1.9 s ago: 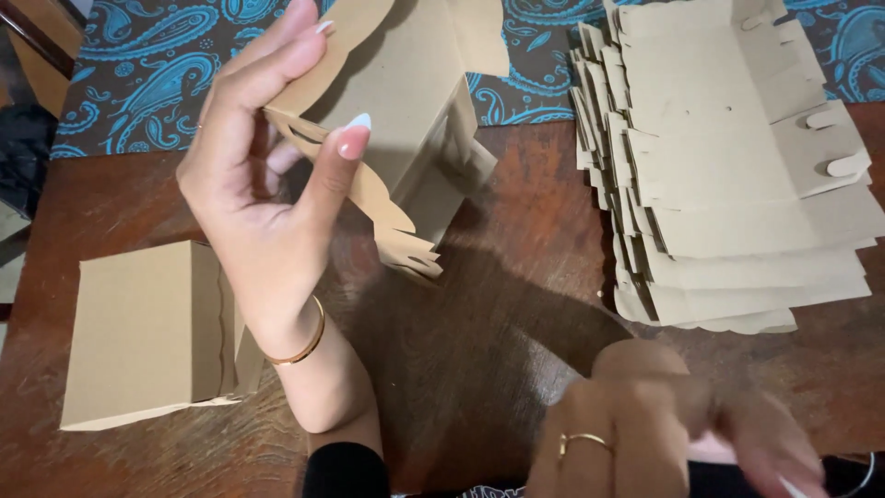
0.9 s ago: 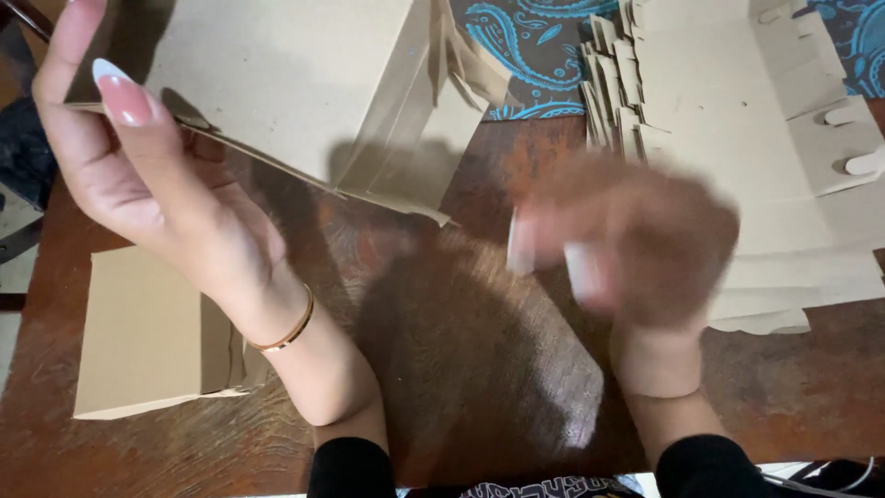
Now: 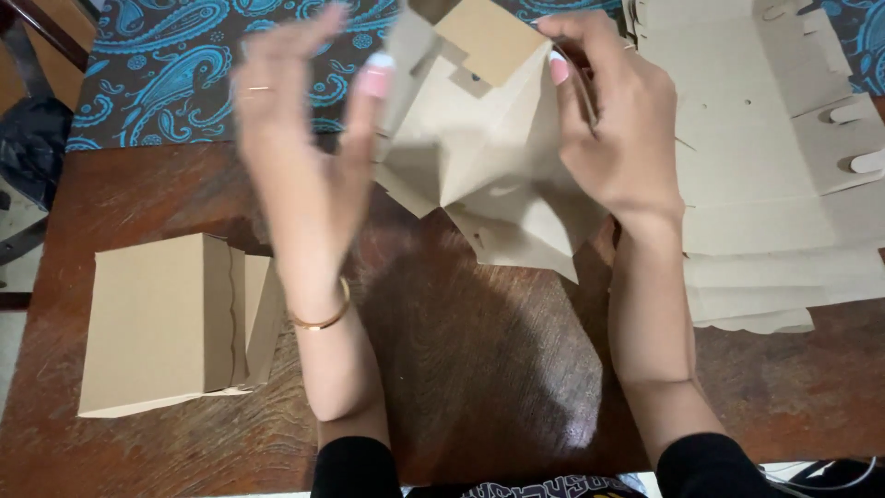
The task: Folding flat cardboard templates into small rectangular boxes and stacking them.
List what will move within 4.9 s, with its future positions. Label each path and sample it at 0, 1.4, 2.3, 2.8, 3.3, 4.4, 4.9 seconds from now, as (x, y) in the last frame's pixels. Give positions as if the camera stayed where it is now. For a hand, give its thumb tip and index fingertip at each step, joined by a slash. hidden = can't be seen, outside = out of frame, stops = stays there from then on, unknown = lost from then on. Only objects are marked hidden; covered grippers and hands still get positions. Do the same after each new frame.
brown cardboard box with scalloped lid: (484, 138) (436, 113) (447, 129) (429, 115) (434, 108) (442, 100) (431, 112)
left hand: (367, 63)/(333, 15) (398, 57)/(394, 79) (465, 77)/(452, 69) (503, 93)/(508, 56) (504, 95)/(506, 70) (498, 112)/(496, 113) (506, 106)/(501, 70)
right hand: (563, 58)/(546, 29) (498, 120)/(516, 91) (537, 55)/(545, 87) (547, 44)/(556, 78) (545, 47)/(561, 86) (534, 47)/(551, 84) (527, 56)/(537, 86)

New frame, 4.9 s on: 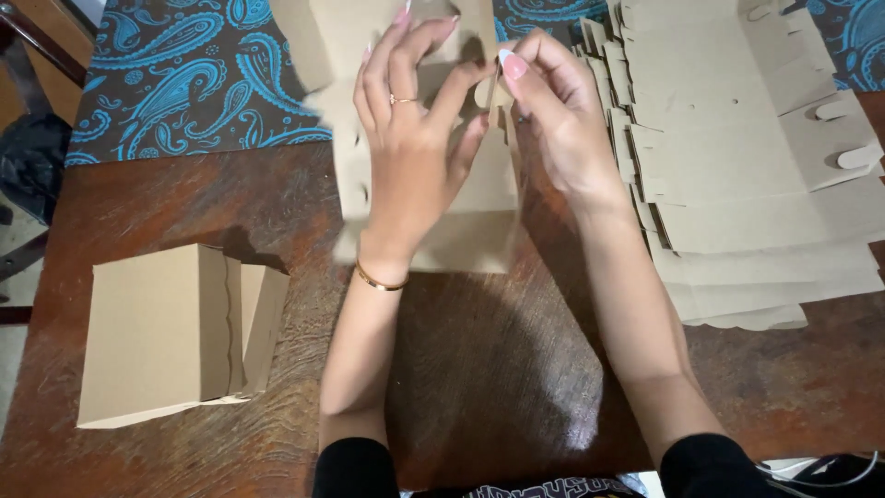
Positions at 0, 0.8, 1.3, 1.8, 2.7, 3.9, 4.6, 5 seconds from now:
brown cardboard box with scalloped lid: (415, 118) (471, 131) (518, 109) (523, 100) (496, 86) (504, 104) (511, 99) (516, 96)
left hand: (488, 110)/(482, 75) (509, 133)/(494, 60) (419, 79)/(366, 11) (407, 86)/(414, 53) (432, 94)/(437, 69) (458, 84)/(447, 105) (473, 86)/(476, 89) (468, 82)/(477, 74)
right hand: (505, 61)/(518, 90) (534, 59)/(546, 23) (641, 12)/outside outside/(650, 26) (521, 57)/(531, 49) (492, 90)/(491, 93) (496, 78)/(491, 88) (496, 82)/(488, 86)

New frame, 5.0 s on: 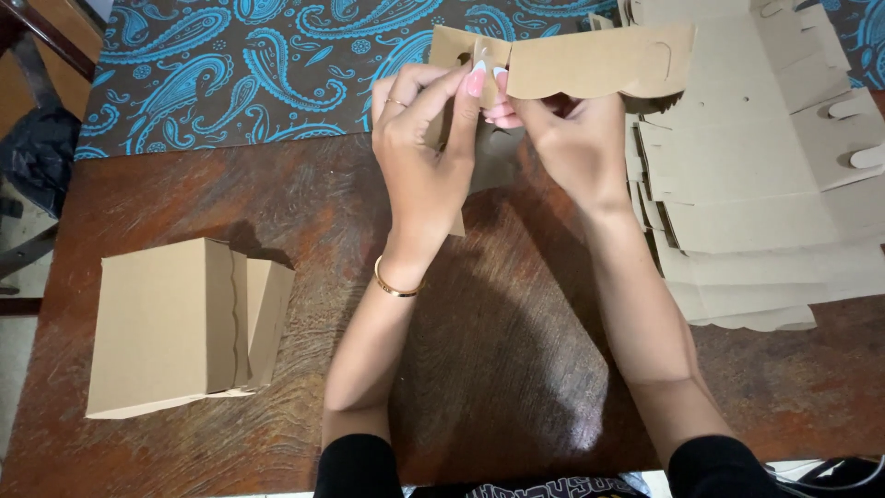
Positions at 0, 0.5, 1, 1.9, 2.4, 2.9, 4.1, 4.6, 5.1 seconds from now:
brown cardboard box with scalloped lid: (523, 94) (530, 87) (529, 96) (527, 121) (512, 122) (508, 106) (443, 122) (456, 141) (458, 142)
left hand: (475, 79)/(484, 71) (485, 80)/(484, 67) (494, 83)/(440, 23) (511, 118)/(467, 33) (511, 127)/(397, 12) (484, 125)/(450, 39) (457, 78)/(456, 63) (459, 86)/(461, 39) (472, 98)/(481, 46)
right hand: (503, 80)/(495, 84) (507, 74)/(502, 84) (509, 98)/(498, 102) (524, 62)/(539, 52) (554, 78)/(523, 54) (554, 33)/outside (519, 64)/(535, 82) (504, 73)/(516, 104) (509, 67)/(526, 106)

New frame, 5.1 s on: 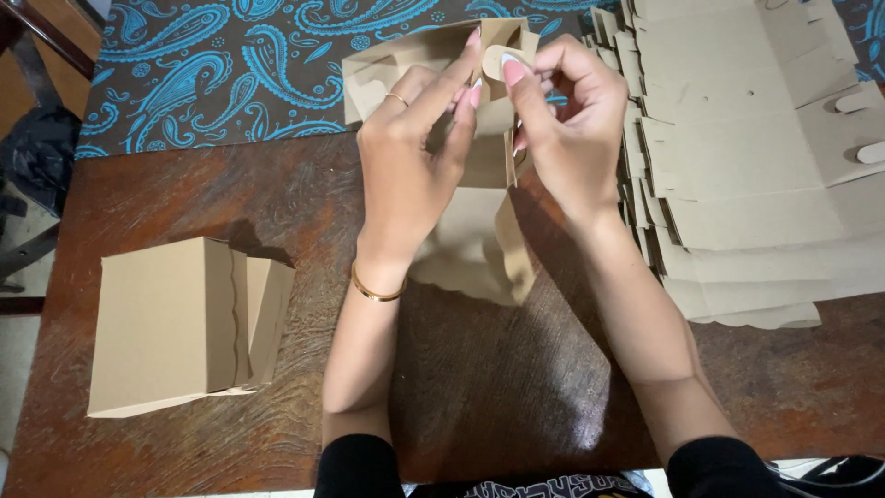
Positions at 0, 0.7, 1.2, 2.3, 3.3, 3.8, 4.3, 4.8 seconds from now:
brown cardboard box with scalloped lid: (456, 138) (448, 141) (440, 134) (450, 158) (520, 166) (453, 103) (516, 126) (501, 126)
left hand: (471, 92)/(479, 40) (479, 92)/(484, 39) (492, 99)/(500, 42) (542, 151)/(520, 53) (441, 117)/(361, 6) (478, 92)/(374, 4) (507, 188)/(478, 142) (474, 108)/(482, 93)
right hand: (508, 60)/(526, 101) (511, 58)/(525, 94) (538, 46)/(534, 77) (541, 30)/(551, 42) (616, 17)/outside (482, 118)/(484, 62) (614, 20)/(614, 81) (518, 78)/(519, 78)

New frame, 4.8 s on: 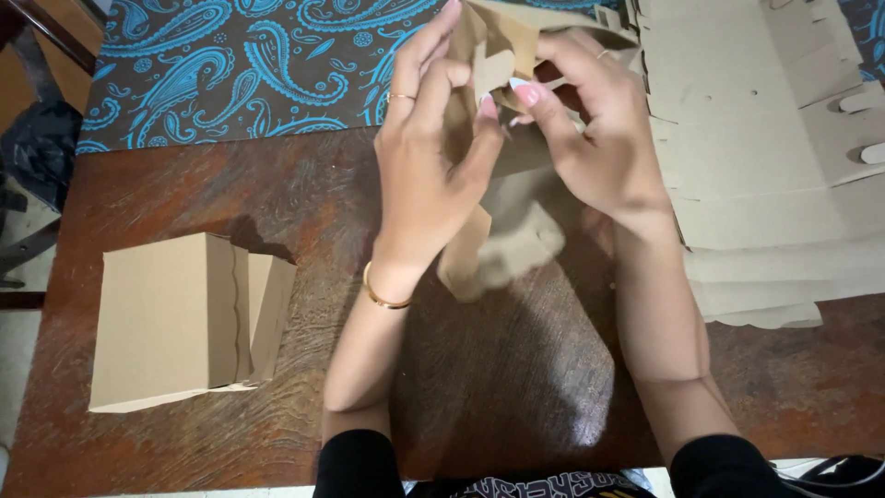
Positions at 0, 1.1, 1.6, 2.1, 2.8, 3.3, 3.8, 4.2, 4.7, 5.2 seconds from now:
brown cardboard box with scalloped lid: (505, 125) (490, 118) (496, 83) (487, 91) (487, 117) (496, 119) (506, 121) (457, 128) (503, 114) (451, 73)
left hand: (479, 106)/(486, 91) (488, 87)/(481, 94) (495, 92)/(483, 80) (502, 97)/(511, 73) (508, 100)/(431, 31) (511, 112)/(469, 13) (546, 124)/(493, 17) (501, 124)/(419, 1) (256, 93)/(293, 2) (382, 58)/(358, 7)
right hand: (523, 76)/(523, 76) (505, 95)/(495, 68) (514, 81)/(523, 69) (524, 86)/(520, 48) (530, 101)/(515, 50) (515, 108)/(525, 57) (535, 72)/(529, 65) (536, 97)/(497, 62) (684, 24)/(664, 14) (593, 50)/(591, 76)

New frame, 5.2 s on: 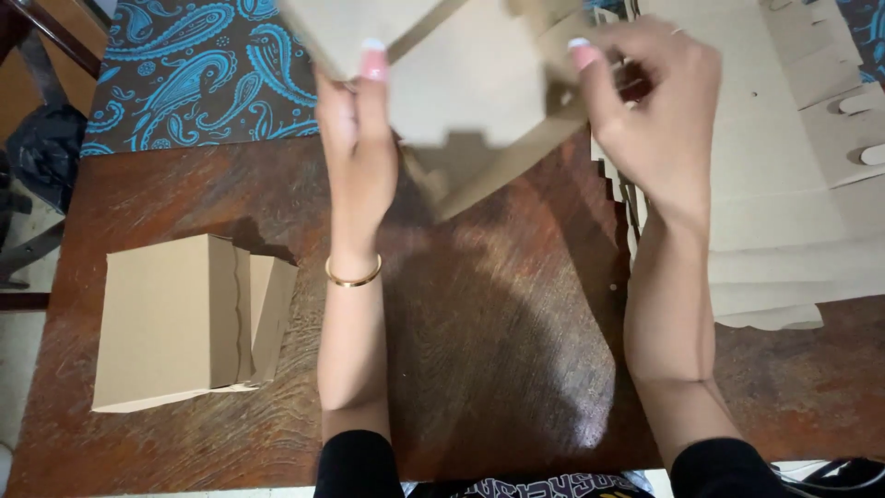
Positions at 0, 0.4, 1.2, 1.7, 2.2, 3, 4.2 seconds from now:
brown cardboard box with scalloped lid: (449, 76) (437, 98) (462, 94) (485, 68) (497, 81) (493, 75) (480, 105)
left hand: (381, 62)/(357, 12) (296, 45)/(304, 37) (270, 56)/(288, 13) (332, 81)/(278, 3) (366, 91)/(293, 5) (490, 176)/(351, 12) (451, 166)/(393, 45)
right hand: (591, 53)/(588, 79) (528, 178)/(532, 33) (533, 152)/(555, 24) (641, 57)/(599, 36) (666, 28)/(587, 18) (636, 35)/(585, 32) (572, 141)/outside

